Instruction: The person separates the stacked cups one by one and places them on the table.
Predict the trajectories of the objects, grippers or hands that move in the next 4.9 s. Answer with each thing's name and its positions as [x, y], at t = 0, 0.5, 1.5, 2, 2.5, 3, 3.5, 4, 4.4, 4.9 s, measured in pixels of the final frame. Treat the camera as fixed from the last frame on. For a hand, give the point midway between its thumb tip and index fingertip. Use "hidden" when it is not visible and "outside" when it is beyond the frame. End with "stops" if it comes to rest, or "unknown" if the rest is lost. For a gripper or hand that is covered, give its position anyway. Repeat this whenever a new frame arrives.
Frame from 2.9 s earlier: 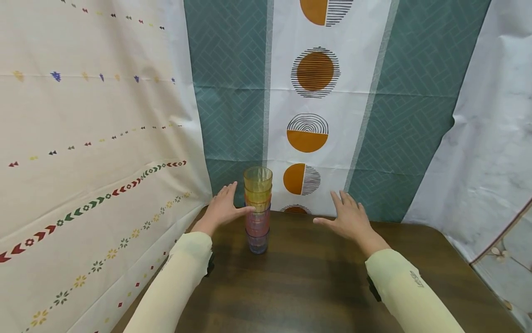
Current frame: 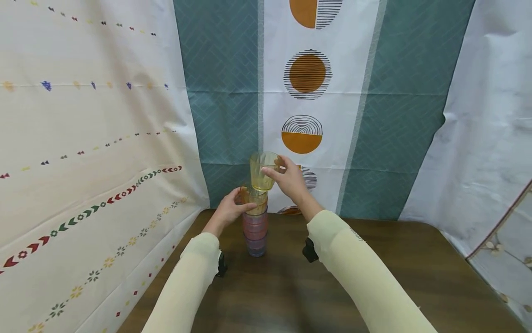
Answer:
yellow translucent cup: [263, 171] [315, 172] [335, 215] [331, 232] [329, 241] [328, 246] stops
right hand: [268, 161] [318, 162] [340, 208] [334, 225] [331, 235] [331, 241] [336, 229] [319, 206] [296, 192] [272, 187]

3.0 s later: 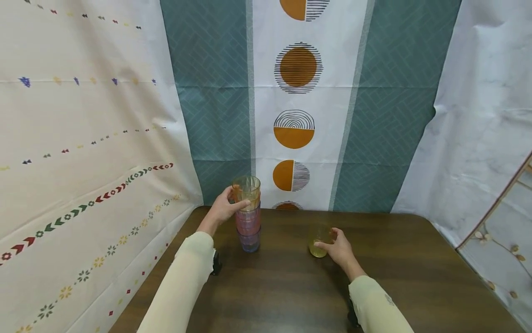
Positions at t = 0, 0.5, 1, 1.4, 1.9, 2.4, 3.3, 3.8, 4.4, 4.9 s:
yellow translucent cup: [247, 193] [247, 193] [247, 193] [247, 193] [247, 193] [247, 193] [247, 190] [250, 180] [281, 169] [310, 162]
right hand: [323, 235] [328, 224] [310, 201] [287, 188] [263, 183] [250, 186] [247, 182] [253, 171] [283, 159] [314, 154]

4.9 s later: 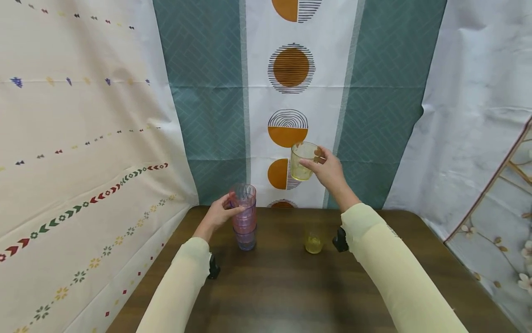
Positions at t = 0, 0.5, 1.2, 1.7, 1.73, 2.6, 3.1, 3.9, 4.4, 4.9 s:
yellow translucent cup: [304, 161] [329, 166] [345, 190] [350, 209] [350, 210] [351, 235] [349, 239] stops
right hand: [308, 153] [333, 157] [351, 182] [355, 203] [355, 204] [356, 229] [353, 235] [355, 236] [359, 222] [351, 209]

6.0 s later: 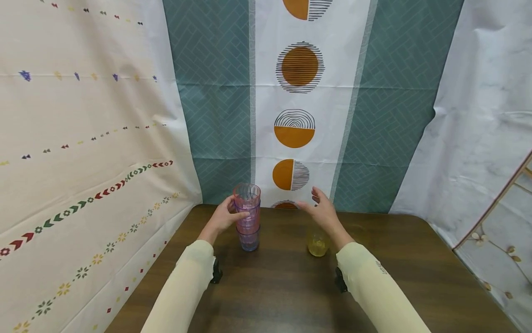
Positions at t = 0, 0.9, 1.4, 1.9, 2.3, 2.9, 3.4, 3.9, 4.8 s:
pink translucent cup: [247, 201] [247, 201] [247, 201] [247, 200] [247, 200] [257, 186] [285, 176] [319, 172] [372, 177]
right hand: [303, 194] [265, 194] [254, 194] [248, 194] [249, 192] [261, 179] [289, 171] [324, 165] [382, 169]

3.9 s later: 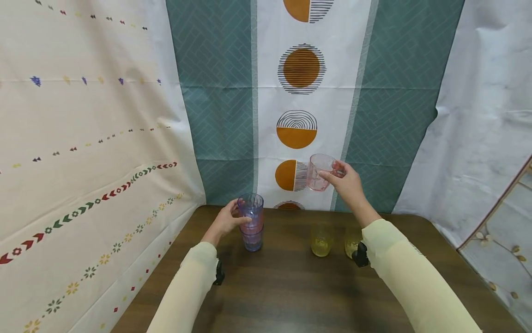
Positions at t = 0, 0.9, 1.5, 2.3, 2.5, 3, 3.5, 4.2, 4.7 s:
pink translucent cup: [321, 172] [374, 177] [400, 205] [407, 234] [406, 240] [401, 247] stops
right hand: [326, 165] [384, 169] [408, 199] [414, 231] [413, 236] [408, 243] [407, 245] [414, 234] [404, 214]

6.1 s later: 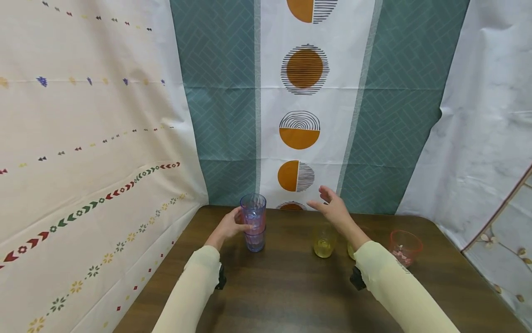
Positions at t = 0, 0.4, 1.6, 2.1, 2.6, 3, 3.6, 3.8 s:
blue-purple translucent cup: [254, 211] [254, 211] [254, 210] [254, 210] [253, 211] [253, 211] [255, 203] [259, 198]
right hand: [313, 194] [295, 198] [257, 205] [255, 204] [256, 204] [254, 203] [258, 195] [263, 192]

